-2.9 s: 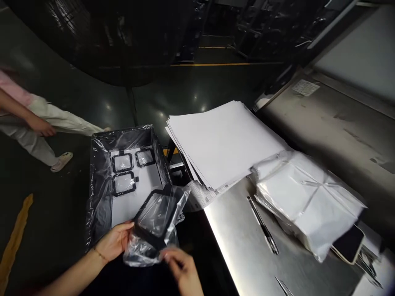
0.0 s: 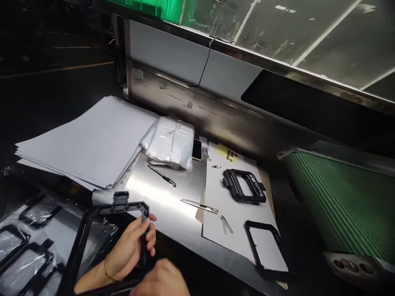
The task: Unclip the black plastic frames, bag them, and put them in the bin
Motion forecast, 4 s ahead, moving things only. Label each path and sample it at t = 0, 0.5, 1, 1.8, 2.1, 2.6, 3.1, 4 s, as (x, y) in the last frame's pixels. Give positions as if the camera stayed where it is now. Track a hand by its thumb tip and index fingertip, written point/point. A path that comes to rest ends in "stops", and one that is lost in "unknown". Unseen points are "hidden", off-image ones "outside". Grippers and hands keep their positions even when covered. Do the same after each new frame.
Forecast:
black plastic frame: (108, 247) (60, 264) (53, 265) (92, 259) (97, 259) outside (141, 295) outside
clear plastic bag: hidden hidden (190, 150) (157, 228) (164, 241) (167, 234) (165, 232) (134, 291)
left hand: (151, 218)/(156, 219) (138, 238)/(144, 249) (132, 233)/(136, 241) (147, 229)/(140, 221) (151, 238)/(145, 230) (135, 243)/(129, 240) (131, 256)/(137, 219) (105, 273)/outside

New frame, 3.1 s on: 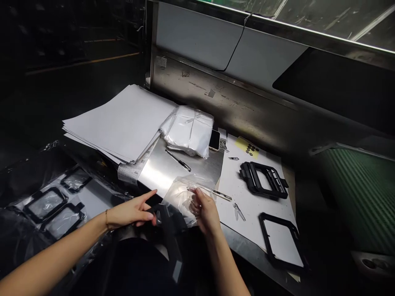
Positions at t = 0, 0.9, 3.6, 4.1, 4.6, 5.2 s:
black plastic frame: (162, 243) (137, 263) (93, 195) stops
clear plastic bag: (184, 200) (158, 242) (93, 195) stops
black plastic frame: (283, 242) (283, 242) (283, 242) (283, 242) (290, 241) (184, 222)
left hand: (154, 214)/(157, 190) (130, 227)/(121, 245) unknown
right hand: (197, 188)/(188, 192) (149, 275)/(144, 257) (124, 206)/(119, 198) (264, 187)/(278, 188) (320, 250)/(305, 244) (181, 193)/(174, 190)

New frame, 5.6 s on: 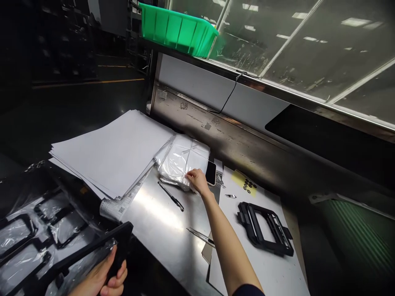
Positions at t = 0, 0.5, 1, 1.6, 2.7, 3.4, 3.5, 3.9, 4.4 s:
black plastic frame: (83, 263) (90, 254) (126, 260) (127, 284) outside outside outside outside outside
clear plastic bag: hidden (196, 183) (173, 255) (152, 276) (161, 287) (150, 293) outside outside outside
left hand: (116, 241)/(117, 273) (143, 242)/(141, 248) (161, 253)/(154, 261) (153, 288)/(142, 274) outside/(139, 279) (124, 283)/(126, 283) (121, 281)/(126, 274) (101, 292)/(114, 269) (112, 273)/(117, 273)
right hand: (188, 169)/(188, 168) (200, 199)/(196, 208) (160, 275)/(163, 280) outside outside outside outside outside outside

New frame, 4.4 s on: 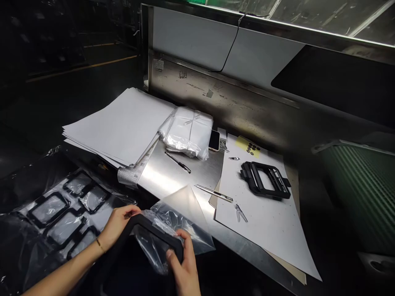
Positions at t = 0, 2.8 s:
black plastic frame: (141, 257) (121, 230)
clear plastic bag: (174, 229) (122, 226)
left hand: (139, 215)/(142, 216) (102, 234)/(105, 231)
right hand: (172, 248)/(174, 232) (132, 237)/(125, 243)

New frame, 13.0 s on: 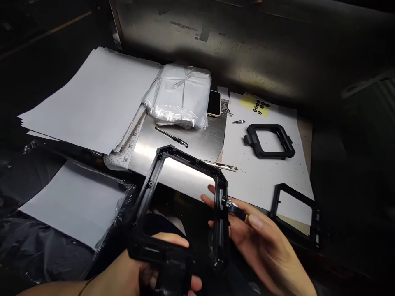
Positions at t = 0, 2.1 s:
black plastic frame: (182, 212) (191, 233)
left hand: outside/(190, 244) (158, 273)/(182, 240)

